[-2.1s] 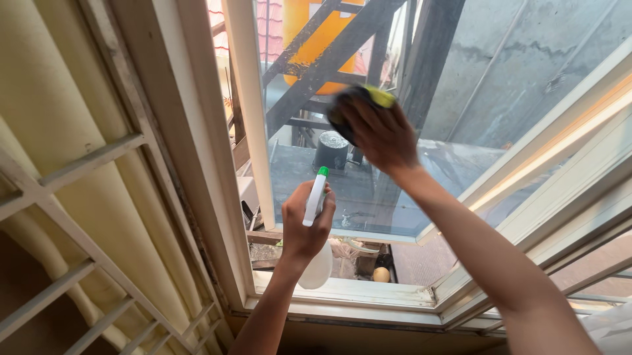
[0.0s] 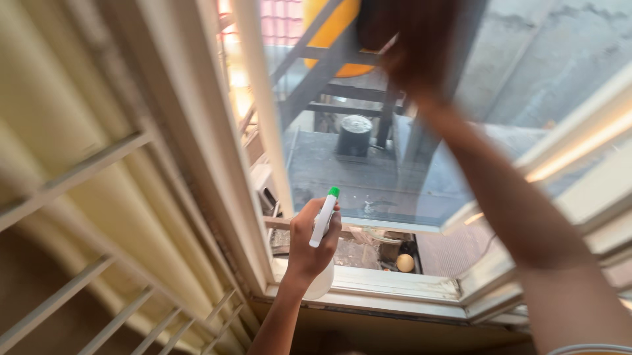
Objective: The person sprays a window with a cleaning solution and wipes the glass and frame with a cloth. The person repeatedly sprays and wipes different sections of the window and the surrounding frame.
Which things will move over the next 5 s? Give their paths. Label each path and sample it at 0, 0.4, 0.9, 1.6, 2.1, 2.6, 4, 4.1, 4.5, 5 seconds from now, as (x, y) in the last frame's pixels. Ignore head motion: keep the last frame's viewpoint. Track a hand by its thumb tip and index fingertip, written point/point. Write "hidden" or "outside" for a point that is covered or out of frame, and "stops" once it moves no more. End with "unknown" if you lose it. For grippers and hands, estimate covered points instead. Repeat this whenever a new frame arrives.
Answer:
white spray bottle with green nozzle: (321, 244) (340, 235) (383, 229) (380, 256) (382, 263) (361, 274) (350, 289) (344, 291) (328, 298) (307, 299)
yellow-green and gray cloth: (390, 22) (552, 77) (488, 139) (465, 204) (502, 142) (493, 170) (410, 185) (438, 189) (355, 168) (432, 114)
left hand: (336, 213)/(336, 205) (355, 208)/(357, 201) (395, 204)/(398, 198) (393, 235)/(392, 228) (395, 243)/(395, 237) (373, 250)/(373, 244) (364, 263)/(364, 258) (358, 264)/(358, 259) (342, 269)/(342, 264) (318, 272)/(316, 262)
right hand: (377, 49)/(378, 22) (511, 92)/(548, 61) (464, 143)/(490, 124) (460, 194)/(479, 202) (475, 151)/(506, 135) (456, 148)/(483, 144) (402, 197)/(404, 180) (426, 194)/(440, 178) (359, 184)/(354, 169) (406, 140)/(415, 129)

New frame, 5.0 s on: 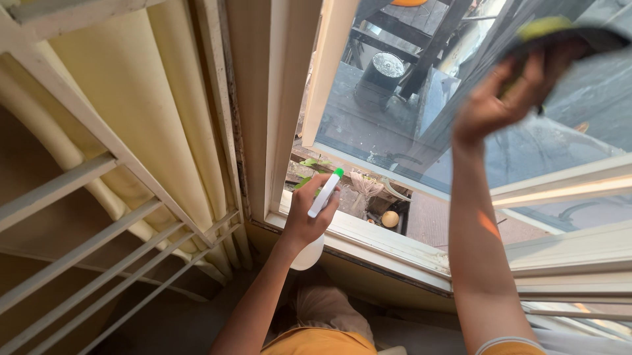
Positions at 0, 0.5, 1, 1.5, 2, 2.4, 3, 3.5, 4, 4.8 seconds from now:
white spray bottle with green nozzle: (315, 217) (301, 217) (291, 225) (311, 235) (304, 247) (335, 251) (294, 261) (258, 268) (275, 255) (329, 271)
yellow-green and gray cloth: (555, 47) (386, 40) (366, 134) (397, 169) (336, 142) (432, 187) (418, 217) (326, 199) (369, 220) (439, 293)
left hand: (335, 194)/(336, 183) (319, 192)/(320, 176) (311, 201)/(313, 192) (328, 215)/(330, 211) (319, 225)/(321, 221) (352, 236)/(356, 233) (311, 241)/(314, 237) (278, 252)/(281, 246) (290, 245)/(289, 236) (347, 264)/(344, 253)
right hand: (498, 74)/(519, 61) (377, 68)/(367, 49) (363, 146)/(351, 133) (396, 183)/(391, 167) (336, 156)/(333, 140) (426, 200)/(427, 187) (422, 218)/(422, 207) (328, 211)/(320, 206) (377, 231)/(364, 223) (439, 297)/(443, 288)

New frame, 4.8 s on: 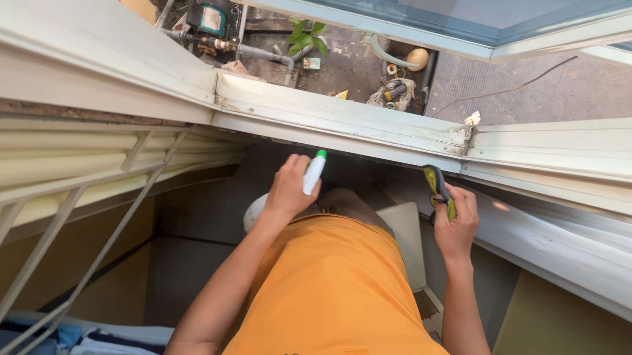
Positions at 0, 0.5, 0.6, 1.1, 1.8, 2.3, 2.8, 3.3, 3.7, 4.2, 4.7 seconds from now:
white spray bottle with green nozzle: (294, 191) (218, 212) (201, 218) (175, 232) (312, 217) (382, 195) (376, 180) (375, 169) (373, 167) (374, 166) (388, 170)
yellow-green and gray cloth: (438, 191) (376, 177) (338, 163) (235, 138) (399, 211) (432, 206) (439, 186) (484, 148) (497, 159) (488, 156) (490, 160)
left hand: (317, 178)/(311, 165) (235, 197)/(234, 189) (216, 205)/(216, 199) (188, 220)/(191, 213) (335, 221)/(343, 211) (404, 204)/(405, 194) (397, 189)/(401, 178) (395, 176)/(398, 166) (394, 170)/(392, 163) (393, 170)/(395, 163) (407, 172)/(407, 167)
right hand: (439, 195)/(444, 184) (371, 184)/(375, 171) (338, 172)/(338, 158) (251, 144)/(242, 131) (438, 214)/(423, 197) (456, 208)/(445, 196) (453, 189)/(448, 176) (458, 156)/(469, 144) (470, 162)/(482, 149) (465, 167)/(475, 148) (473, 172)/(483, 152)

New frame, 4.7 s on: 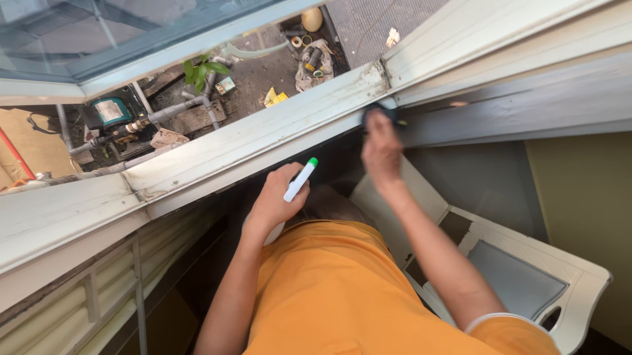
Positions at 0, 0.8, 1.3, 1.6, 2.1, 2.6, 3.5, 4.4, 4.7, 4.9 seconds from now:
white spray bottle with green nozzle: (288, 194) (240, 216) (129, 285) (92, 327) (125, 327) (186, 344) outside (189, 341) (208, 329) (209, 334)
yellow-green and gray cloth: (378, 116) (354, 118) (155, 212) (114, 244) (244, 190) (214, 204) (125, 284) (238, 247) (232, 251) (210, 253)
left hand: (306, 184)/(303, 179) (258, 206)/(256, 199) (147, 267)/(145, 258) (106, 307)/(104, 298) (131, 306)/(128, 301) (181, 327)/(177, 319) outside (204, 323)/(194, 313) (215, 308)/(204, 297) (210, 312)/(202, 305)
right hand: (372, 135)/(367, 114) (347, 135)/(340, 118) (165, 233)/(141, 214) (129, 260)/(98, 248) (250, 202)/(229, 192) (239, 213)/(207, 212) (159, 288)/(111, 288) (248, 237)/(235, 228) (231, 241)/(222, 229) (210, 248)/(195, 227)

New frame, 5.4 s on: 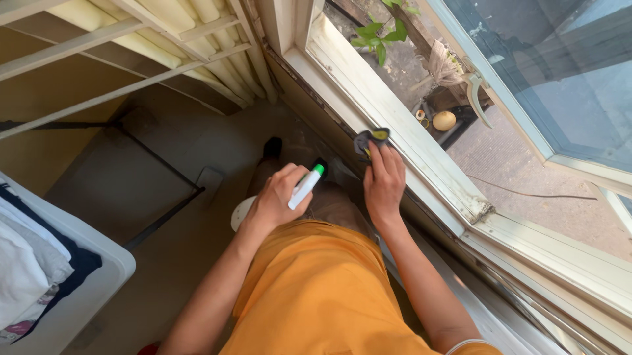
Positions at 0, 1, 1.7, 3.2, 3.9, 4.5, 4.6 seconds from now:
white spray bottle with green nozzle: (289, 197) (210, 168) (273, 174) (360, 213) (343, 293) (249, 352) (249, 336)
yellow-green and gray cloth: (371, 142) (258, 74) (337, 170) (466, 165) (397, 201) (269, 149) hidden
left hand: (309, 188)/(309, 179) (231, 159)/(230, 153) (298, 182)/(302, 171) (381, 207)/(383, 192) (373, 280)/(367, 266) (273, 332)/(271, 314) (271, 315)/(269, 302)
right hand: (373, 168)/(375, 145) (266, 106)/(261, 81) (364, 173)/(346, 152) (472, 174)/(466, 163) (431, 216)/(402, 183) (277, 172)/(292, 55) unknown

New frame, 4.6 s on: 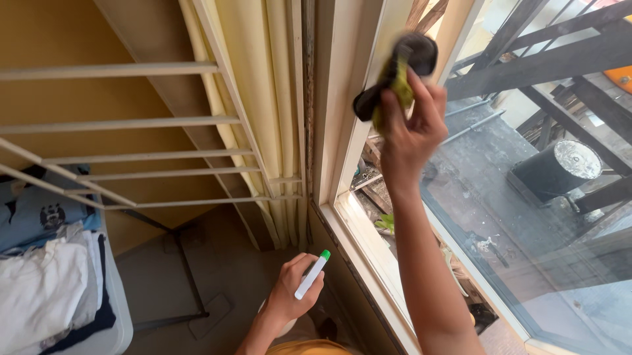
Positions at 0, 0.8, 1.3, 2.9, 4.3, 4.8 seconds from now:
white spray bottle with green nozzle: (300, 287) (311, 208) (298, 197) (392, 234) (351, 159) (348, 164)
yellow-green and gray cloth: (397, 81) outside (378, 116) outside outside outside
left hand: (320, 273)/(319, 269) (328, 195)/(328, 193) (314, 187)/(313, 186) (413, 236)/(414, 230) (363, 167)/(369, 155) (359, 168)/(363, 167)
right hand: (384, 103)/(400, 85) outside (358, 148)/(359, 129) outside outside outside

